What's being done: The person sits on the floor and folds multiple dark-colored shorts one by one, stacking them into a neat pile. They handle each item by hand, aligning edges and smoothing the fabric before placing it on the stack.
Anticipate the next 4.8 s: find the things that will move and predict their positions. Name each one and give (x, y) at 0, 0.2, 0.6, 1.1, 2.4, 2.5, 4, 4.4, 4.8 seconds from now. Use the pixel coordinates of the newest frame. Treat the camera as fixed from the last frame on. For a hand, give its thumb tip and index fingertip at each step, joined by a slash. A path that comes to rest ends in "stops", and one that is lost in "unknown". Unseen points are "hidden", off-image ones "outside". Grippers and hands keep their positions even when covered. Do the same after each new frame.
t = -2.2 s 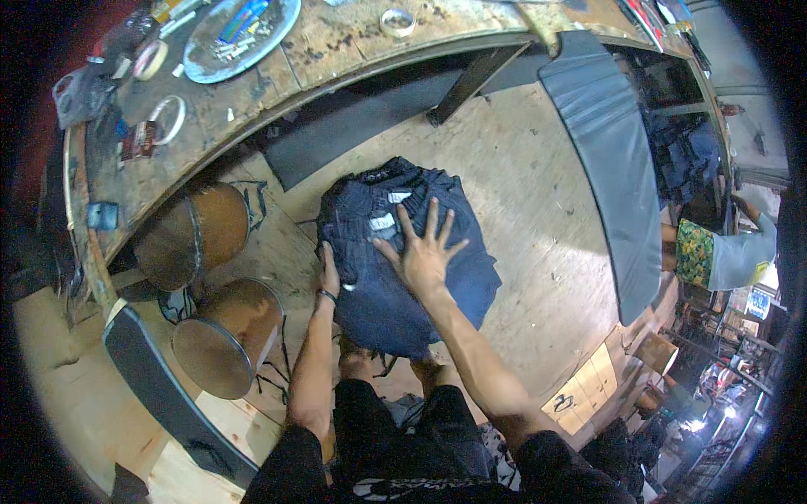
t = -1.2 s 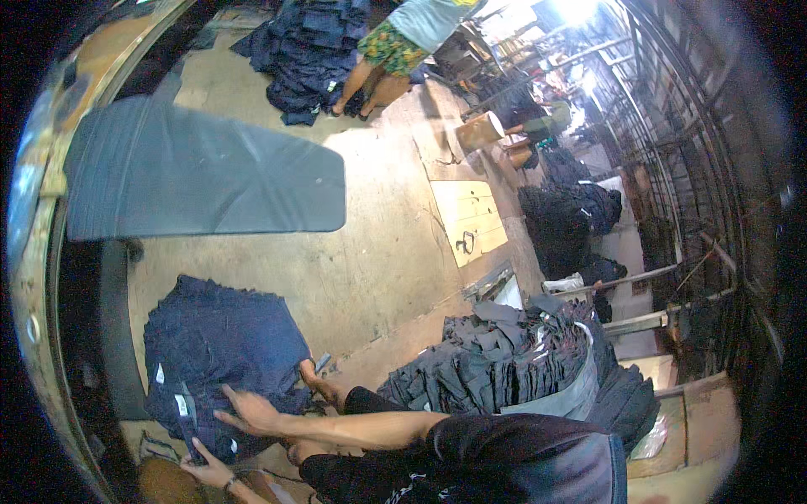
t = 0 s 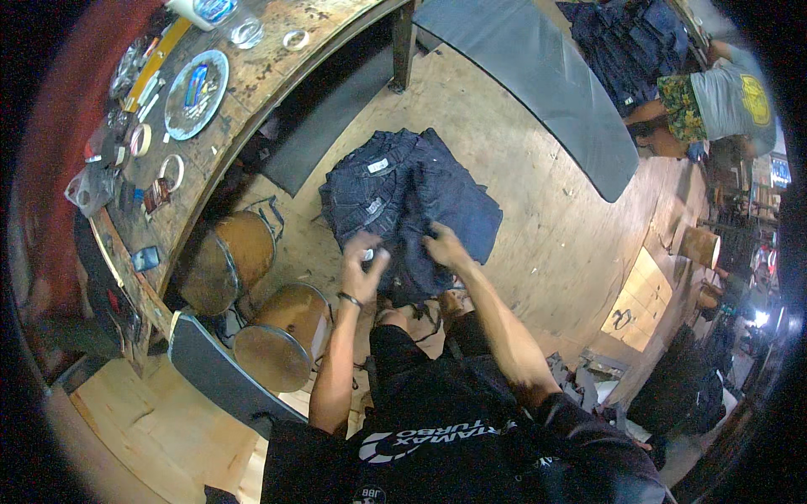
bunch of dark denim shorts: (431, 224) (503, 265) (430, 243) (429, 233) (444, 265) (462, 273) (516, 244) stops
bunch of dark denim shorts: hidden hidden hidden hidden (395, 214) (395, 214) (395, 214) (412, 229) (427, 217)
left hand: (385, 257)/(371, 237) (360, 239)/(342, 228) (420, 271)/(411, 253) (441, 287)/(434, 269) (392, 304)/(385, 293) (378, 304)/(372, 297) (347, 233)/(317, 221) (405, 264)/(393, 240) (400, 240)/(394, 231)
right hand: (420, 237)/(425, 221) (501, 279)/(511, 272) (417, 245)/(432, 232) (414, 219)/(437, 204) (458, 277)/(469, 260) (482, 291)/(490, 274) (451, 253)/(465, 241) (406, 202)/(418, 194) (407, 187)/(435, 187)

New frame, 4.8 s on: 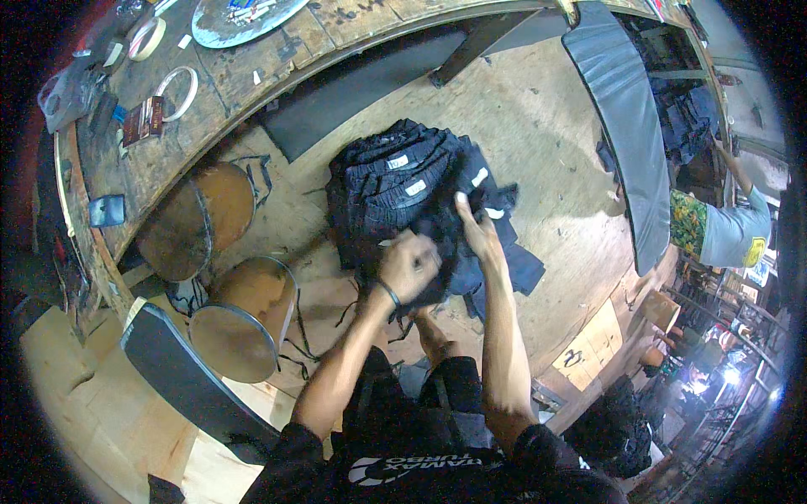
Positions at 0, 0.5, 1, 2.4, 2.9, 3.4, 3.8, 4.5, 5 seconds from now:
bunch of dark denim shorts: (454, 233) (467, 292) (452, 254) (562, 321) (515, 271) stops
bunch of dark denim shorts: hidden hidden hidden (435, 227) (435, 227) (435, 227) (462, 261) (436, 232) (465, 244)
left hand: (438, 259)/(430, 246) (409, 245)/(400, 242) (445, 262)/(437, 252) (386, 336)/(375, 327) (394, 304)/(376, 290) (401, 256)/(380, 234) (384, 195)/(366, 189) (439, 293)/(432, 271) (444, 275)/(442, 266)
right hand: (461, 202)/(478, 207) (488, 269)/(499, 264) (457, 222)/(469, 225) (554, 335)/(577, 327) (467, 285)/(483, 275) (420, 225)/(459, 218) (486, 234)/(484, 233) (429, 224)/(460, 210) (461, 250)/(477, 252)

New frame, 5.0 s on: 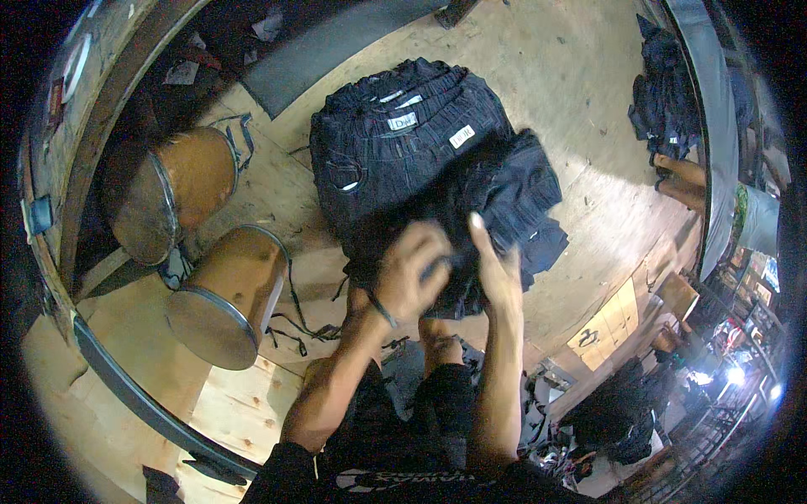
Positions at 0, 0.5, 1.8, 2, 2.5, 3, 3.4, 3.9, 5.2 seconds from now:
bunch of dark denim shorts: (479, 220) (451, 235) (539, 267) (541, 251) stops
bunch of dark denim shorts: hidden hidden (438, 187) (438, 187) (438, 187) (456, 234) (438, 194) (453, 199) (457, 232)
left hand: (447, 261)/(446, 249) (372, 166)/(349, 167) (361, 311)/(341, 298) (356, 309)/(340, 299) (380, 173)/(343, 144) (374, 181)/(340, 156) (434, 257)/(425, 229) (417, 236)/(415, 208) (434, 320)/(433, 303)
right hand: (474, 227)/(496, 226) (461, 229)/(479, 226) (530, 265)/(564, 271) (485, 232)/(512, 227) (516, 237)/(536, 225) (493, 221)/(503, 202) (432, 152)/(466, 139) (453, 179)/(458, 181) (435, 264)/(462, 245)

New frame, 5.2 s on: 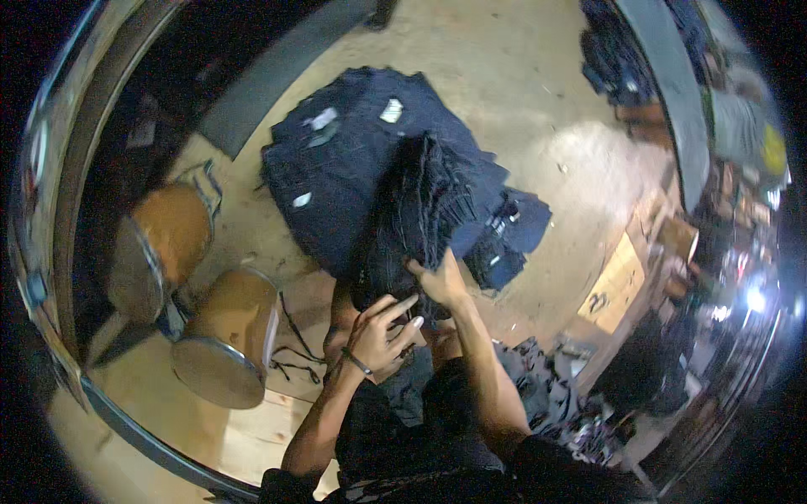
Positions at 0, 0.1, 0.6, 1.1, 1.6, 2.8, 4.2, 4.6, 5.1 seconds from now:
bunch of dark denim shorts: (416, 224) (467, 252) (568, 295) (545, 245) (517, 224) stops
bunch of dark denim shorts: (340, 170) (340, 170) (340, 170) (340, 170) (340, 170) (380, 185) (391, 194) (396, 201) (397, 217)
left hand: (409, 315)/(406, 299) (404, 303)/(403, 289) (345, 335)/(319, 323) (541, 257)/(556, 220) (474, 257)/(493, 231) (296, 175)/(271, 175) (378, 264)/(370, 248) (320, 205)/(311, 198) (326, 211)/(309, 213)
right hand: (401, 260)/(428, 236) (460, 297)/(468, 275) (549, 318)/(565, 302) (552, 283)/(551, 276) (486, 251)/(503, 243) (379, 212)/(401, 184) (355, 179)/(391, 168) (369, 176)/(409, 183) (357, 208)/(402, 194)

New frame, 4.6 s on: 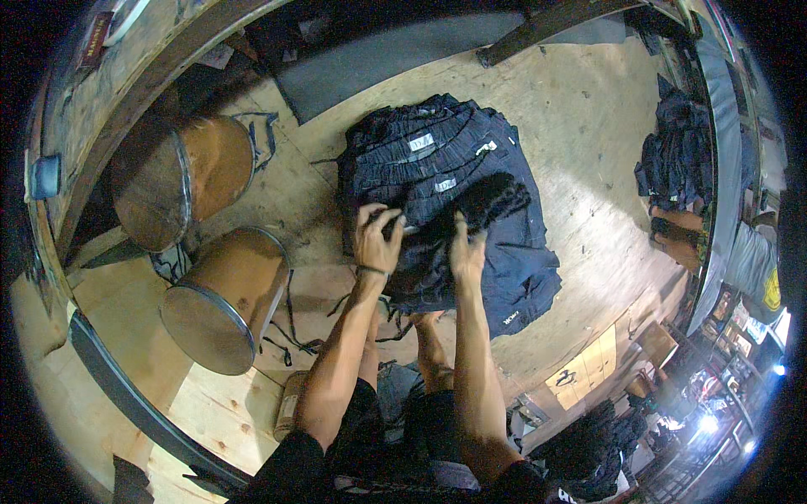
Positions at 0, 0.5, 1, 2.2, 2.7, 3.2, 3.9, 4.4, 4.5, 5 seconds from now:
bunch of dark denim shorts: (454, 239) (446, 253) (496, 315) (528, 301) stops
left hand: (401, 222)/(393, 210) (399, 227)/(375, 220) (417, 331)/(416, 314) (594, 439)/(594, 421) unknown
right hand: (457, 215)/(480, 232) (432, 238)/(469, 238) (502, 362)/(514, 347) (547, 367)/(546, 359) outside unknown

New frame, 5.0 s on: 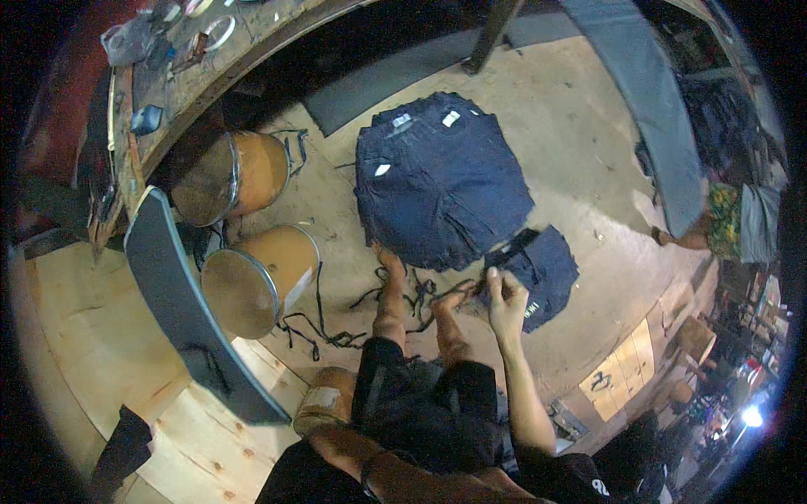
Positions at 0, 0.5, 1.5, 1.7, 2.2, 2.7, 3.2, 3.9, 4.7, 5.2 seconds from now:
bunch of dark denim shorts: (441, 183) (441, 185) (508, 252) (442, 181) (455, 178) (439, 190) (428, 177) (547, 320) (538, 282) (539, 282)
left hand: (443, 332)/(431, 299) (372, 152)/(359, 143) (383, 138)/(369, 134) (427, 205)/(418, 204) (444, 201)/(437, 195) (405, 206)/(400, 209) (398, 198)/(394, 193) (529, 313)/(535, 284) (513, 297)/(538, 280) (472, 312)/(468, 300)
right hand: (491, 270)/(488, 280) (430, 183)/(438, 187) (497, 185)/(513, 194) (423, 140)/(454, 154) (448, 142)/(469, 141) (415, 169)/(455, 178) (418, 172)/(447, 185) (531, 352)/(547, 338) (517, 308)/(541, 304) (478, 310)/(486, 306)

